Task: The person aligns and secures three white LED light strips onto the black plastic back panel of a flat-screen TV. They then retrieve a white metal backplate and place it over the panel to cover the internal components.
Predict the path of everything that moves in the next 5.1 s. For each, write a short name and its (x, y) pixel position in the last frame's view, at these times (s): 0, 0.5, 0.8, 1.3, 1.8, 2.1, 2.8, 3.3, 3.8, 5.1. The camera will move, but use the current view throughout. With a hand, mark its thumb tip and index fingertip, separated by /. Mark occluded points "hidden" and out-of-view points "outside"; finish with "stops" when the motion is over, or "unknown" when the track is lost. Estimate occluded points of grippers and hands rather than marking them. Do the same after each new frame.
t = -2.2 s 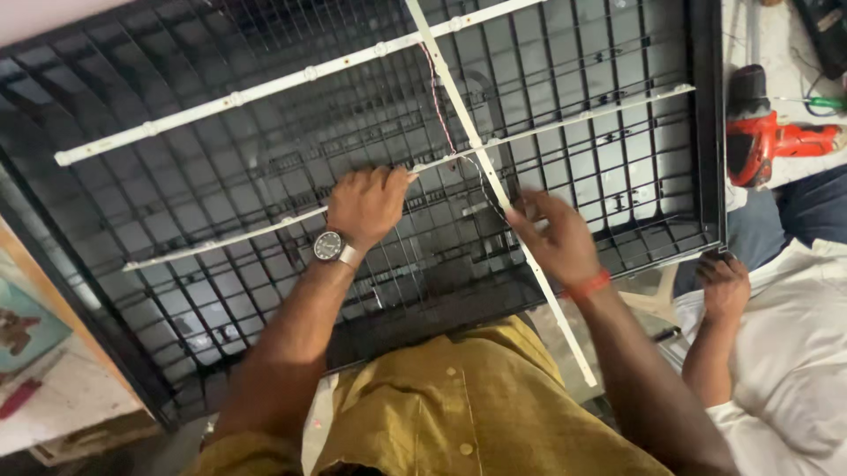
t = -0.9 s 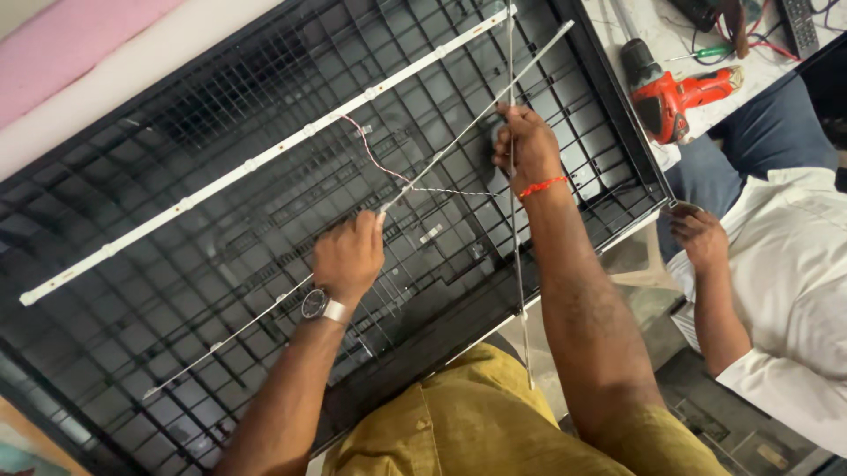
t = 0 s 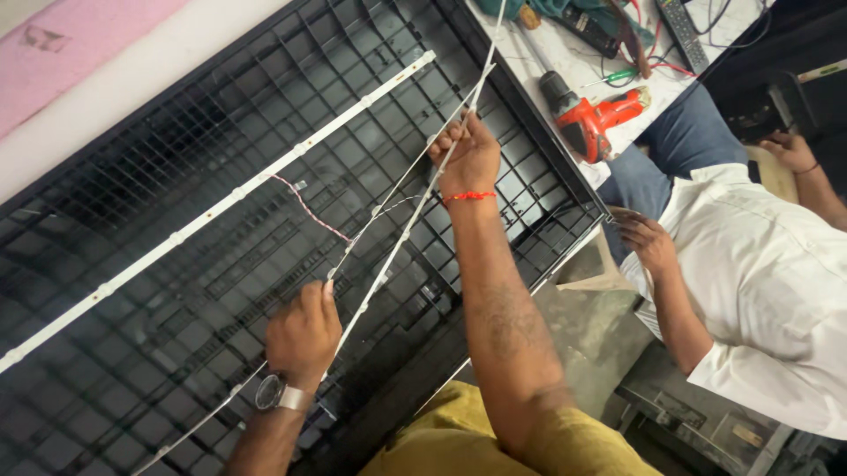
white LED light strip: (327, 280) (321, 282) (324, 284) (326, 269) (325, 272) (324, 269) (317, 261) (344, 244) stops
white LED light strip: (457, 139) (452, 138) (447, 152) (434, 151) (387, 171) (388, 142) (403, 135) (422, 74) (442, 114) outside
left hand: (331, 285)/(319, 289) (322, 290)/(311, 292) (315, 291)/(304, 292) (299, 297)/(288, 286) (292, 305)/(286, 306) (323, 307)/(299, 280) (354, 317)/(300, 271) (344, 236)/(311, 173) (483, 76)/(463, 88) outside
right hand: (477, 103)/(464, 108) (470, 80)/(464, 91) (480, 90)/(460, 87) (450, 74)/(424, 71) (354, 110)/(358, 157) (382, 54)/(376, 115) (411, 54)/(367, 101) (388, 72)/outside (431, 274)/(524, 185) (433, 264)/(416, 268)

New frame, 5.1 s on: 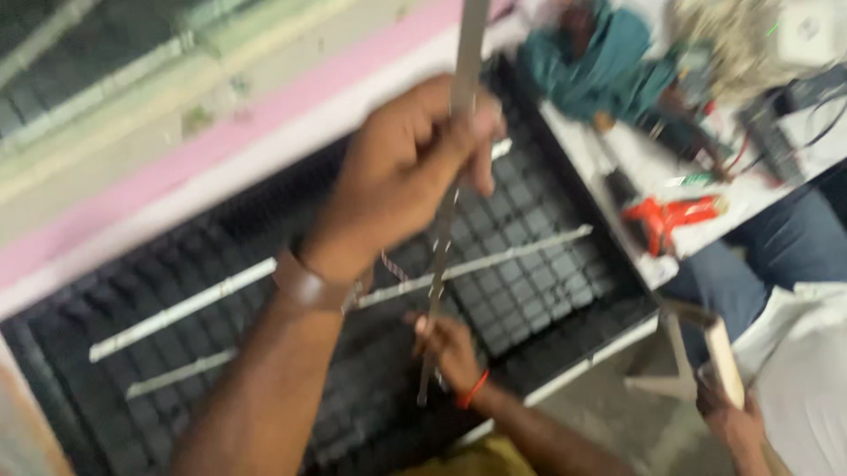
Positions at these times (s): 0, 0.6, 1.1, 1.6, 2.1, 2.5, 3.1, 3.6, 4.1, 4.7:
white LED light strip: (377, 296) (377, 296) (377, 296) (377, 296) (377, 296) (377, 296) (369, 279) (366, 286) (368, 286) (373, 280)
white LED light strip: (463, 119) (386, 141) (292, 239) (362, 367) (396, 386) (392, 364) stops
left hand: (483, 122)/(493, 138) (297, 65)/(347, 94) (158, 195)/(199, 190) (246, 388)/(249, 368) (288, 420)/(297, 417) (248, 397)/(246, 406) (227, 336)/(220, 325) (221, 331)/(226, 332) (240, 319)/(235, 316) (254, 308)/(251, 304)
right hand: (421, 324)/(411, 324) (430, 304)/(424, 316) (470, 258)/(460, 255) (501, 271)/(478, 257) (478, 299)/(467, 292) (456, 250)/(446, 230) (450, 221)/(441, 218) (435, 213)/(425, 210) (449, 207)/(436, 198) (448, 196)/(434, 191)

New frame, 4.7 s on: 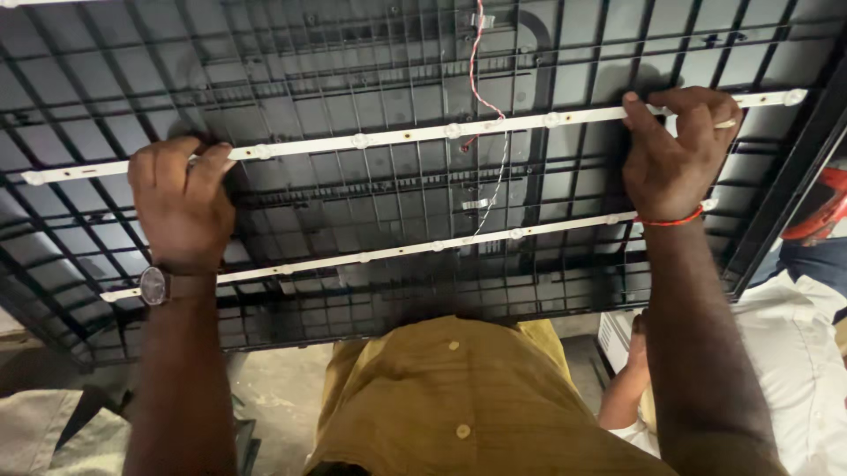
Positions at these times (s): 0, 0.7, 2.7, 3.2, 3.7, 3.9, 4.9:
white LED light strip: (410, 135) (422, 131) (418, 118) (430, 120) (413, 137) (422, 141) (410, 125)
left hand: (226, 158)/(223, 153) (217, 158)/(209, 145) (202, 161)/(190, 144) (202, 162)/(188, 150) (214, 180)/(195, 167) (213, 181)/(195, 171) (224, 157)/(208, 141)

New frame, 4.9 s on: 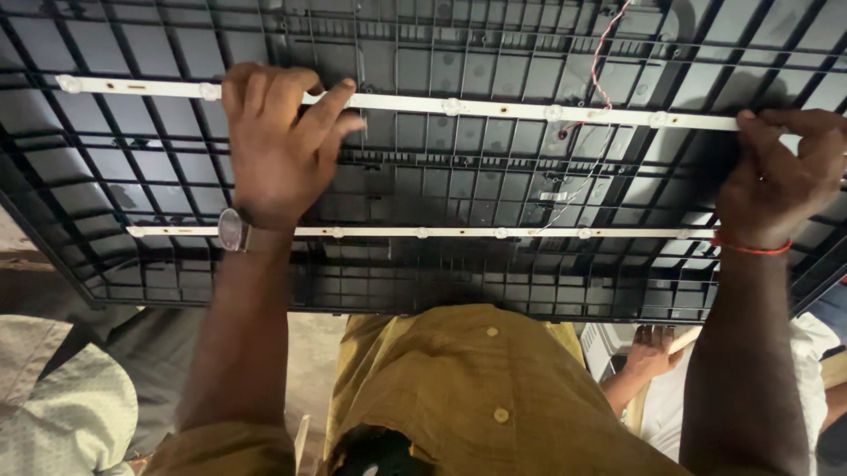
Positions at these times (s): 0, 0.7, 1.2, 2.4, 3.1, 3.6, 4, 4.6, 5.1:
white LED light strip: (500, 110) (474, 109) (472, 109) (412, 112) (420, 114) (433, 118) (529, 63) stops
white LED light strip: (461, 233) (461, 233) (461, 233) (461, 233) (461, 233) (461, 233) (461, 233) (438, 266) (436, 273)
left hand: (349, 119)/(341, 98) (312, 104)/(322, 96) (350, 125)/(339, 87) (510, 181)/(503, 133) (572, 202)/(562, 147) (562, 240)/(565, 191) (512, 315)/(510, 270) (397, 335)/(395, 329) (399, 338)/(392, 330)
right hand: (752, 151)/(743, 133) (733, 148)/(713, 130) (727, 141)/(714, 127) (712, 192)/(751, 145) (795, 215)/outside (783, 259)/outside (738, 329)/(768, 310) (644, 336)/(643, 329) (636, 351)/(635, 343)

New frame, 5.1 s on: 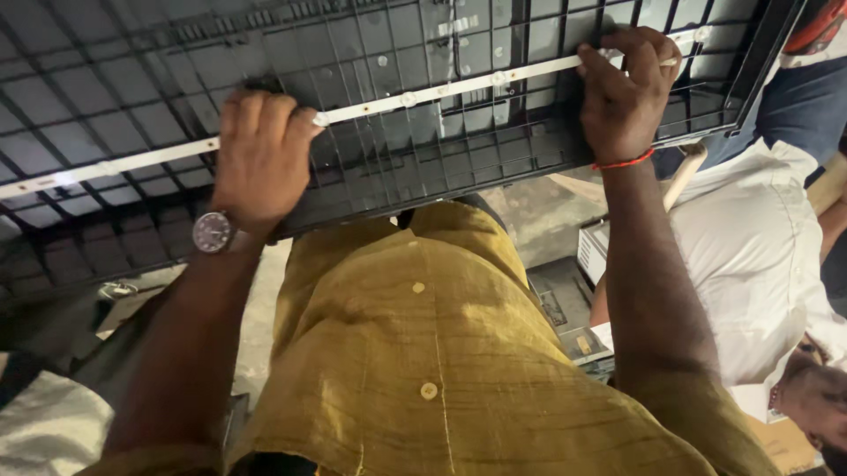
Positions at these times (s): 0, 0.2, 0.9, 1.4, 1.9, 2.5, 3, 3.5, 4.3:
white LED light strip: (368, 108) (374, 108) (400, 100) (398, 95) (331, 90) (330, 77) (362, 90) (362, 83) (362, 83)
left hand: (321, 132)/(307, 120) (339, 134)/(334, 126) (333, 139)/(333, 116) (262, 136)/(264, 123) (257, 179)/(195, 147) (146, 189)/(59, 155) (142, 205)/(54, 171) outside outside
right hand: (589, 75)/(582, 56) (614, 79)/(607, 59) (638, 84)/(635, 61) (617, 76)/(609, 58) (621, 38)/(611, 18) (548, 54)/(538, 42) (536, 80)/(545, 43) outside outside

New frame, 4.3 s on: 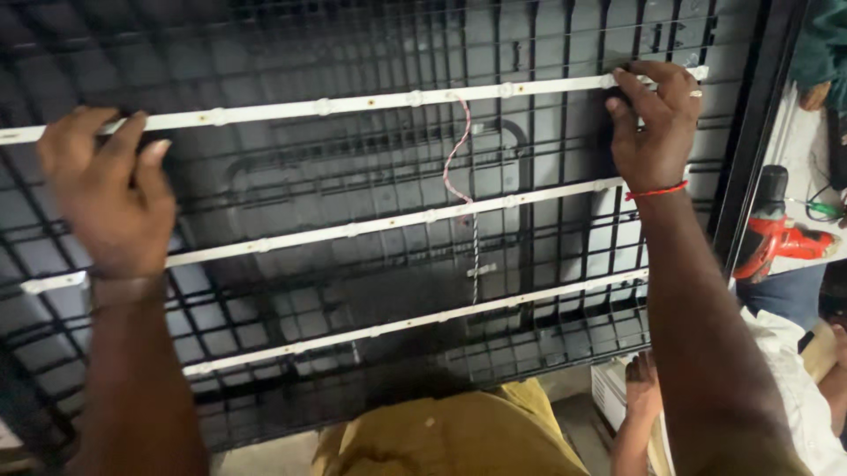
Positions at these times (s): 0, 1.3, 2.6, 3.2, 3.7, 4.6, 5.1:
white LED light strip: (368, 102) (372, 79) (327, 96) (343, 91) (322, 94) stops
left hand: (153, 167)/(139, 137) (160, 122)/(166, 108) (178, 184)/(182, 177) (233, 145)/(198, 101) (229, 157)/(170, 105) (231, 271)/(158, 211) (270, 462)/(216, 405)
right hand: (616, 106)/(617, 79) (642, 32)/(633, 19) (617, 70)/(650, 14) (621, 80)/(653, 23) (621, 99)/(665, 43) (547, 241)/(589, 180) (506, 399)/(554, 359)

